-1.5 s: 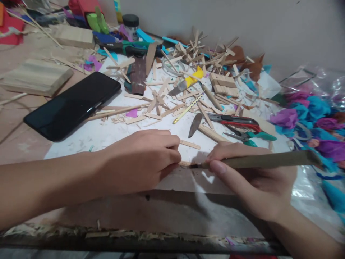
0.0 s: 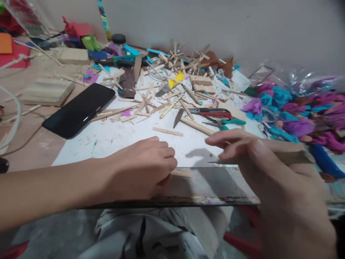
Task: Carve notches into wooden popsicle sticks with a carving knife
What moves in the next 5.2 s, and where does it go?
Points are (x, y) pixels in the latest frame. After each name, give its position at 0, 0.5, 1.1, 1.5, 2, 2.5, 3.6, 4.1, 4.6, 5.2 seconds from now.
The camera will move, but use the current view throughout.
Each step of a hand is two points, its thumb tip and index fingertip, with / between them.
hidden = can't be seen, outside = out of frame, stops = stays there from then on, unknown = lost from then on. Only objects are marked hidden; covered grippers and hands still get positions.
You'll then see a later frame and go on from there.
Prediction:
carving knife with olive-green handle: (270, 158) (236, 184) (228, 182) (230, 183) (214, 189) (219, 193) (236, 197) (226, 187) (223, 186) (223, 192)
left hand: (165, 173)/(162, 178) (170, 179)/(160, 186) (165, 181)/(160, 186) (166, 181)/(161, 185) (167, 181)/(162, 186) (165, 181)/(161, 184) (166, 180)/(160, 185) (164, 183)/(159, 186) (164, 183)/(161, 186) (165, 181)/(160, 186)
right hand: (249, 139)/(228, 155) (263, 187)/(255, 201) (266, 147)/(248, 199) (272, 159)/(249, 202) (236, 173)/(232, 215) (243, 181)/(237, 203) (282, 187)/(256, 214) (265, 171)/(243, 203) (264, 166)/(241, 201) (254, 177)/(243, 208)

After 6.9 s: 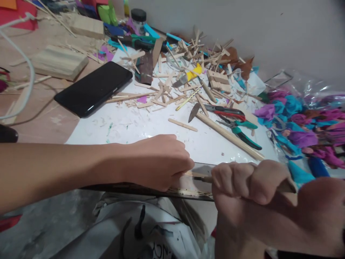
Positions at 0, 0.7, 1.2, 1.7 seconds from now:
carving knife with olive-green handle: (259, 184) (246, 187) stops
right hand: outside/(260, 210) (300, 176)/(262, 212) (297, 172)/(263, 209) (298, 179)/(257, 212)

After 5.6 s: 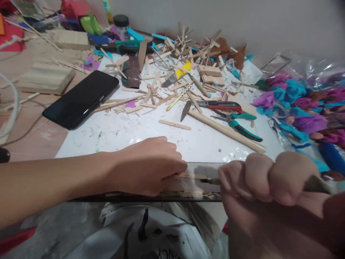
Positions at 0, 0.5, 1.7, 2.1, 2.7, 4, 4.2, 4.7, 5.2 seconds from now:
carving knife with olive-green handle: (272, 184) (256, 172) (249, 182) (240, 175) (241, 181) (247, 169) (255, 171) (264, 180) (236, 177)
right hand: (338, 193)/(272, 202) (317, 161)/(258, 192) (218, 160)/(219, 177) (207, 157)/(211, 174) (205, 165)/(212, 184) (250, 160)/(252, 187) (245, 159)/(244, 184) (223, 171)/(225, 164) (193, 179)/(204, 185)

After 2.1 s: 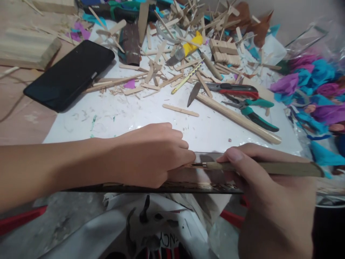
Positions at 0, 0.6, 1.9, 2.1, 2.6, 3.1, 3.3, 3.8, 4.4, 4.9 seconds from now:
carving knife with olive-green handle: (261, 168) (263, 176) (277, 162) (285, 164) (290, 175) (254, 170) (252, 172) (254, 171) (250, 169) (250, 169)
left hand: (171, 163)/(170, 169) (172, 165)/(170, 169) (170, 167)/(170, 170) (170, 166)/(170, 172) (180, 165)/(169, 175) (176, 163)/(167, 171) (175, 162)/(166, 173) (172, 162)/(166, 171) (183, 174)/(180, 175) (172, 197)/(177, 179)
right hand: (219, 147)/(223, 165) (216, 155)/(224, 177) (288, 151)/(279, 183) (274, 150)/(266, 178) (237, 162)/(239, 155) (202, 170)/(213, 177) (201, 169)/(210, 175) (200, 169)/(211, 177) (202, 169)/(210, 177) (200, 171)/(213, 178)

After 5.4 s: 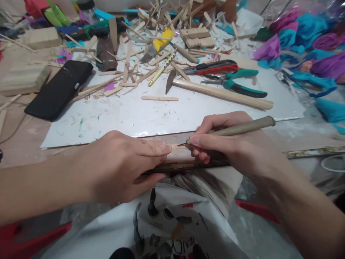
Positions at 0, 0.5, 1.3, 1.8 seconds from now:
left hand: (159, 169)/(168, 160) (159, 170)/(174, 156) (159, 168)/(165, 162) (167, 172)/(162, 168)

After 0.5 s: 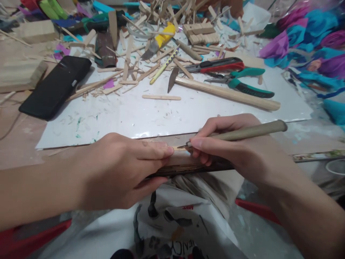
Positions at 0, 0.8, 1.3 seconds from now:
carving knife with olive-green handle: (234, 135) (239, 136) (244, 134)
left hand: (161, 174)/(176, 159) (161, 171)/(167, 165) (169, 176)/(163, 171)
right hand: (181, 143)/(197, 151) (187, 145)/(202, 154) (189, 141)/(205, 150)

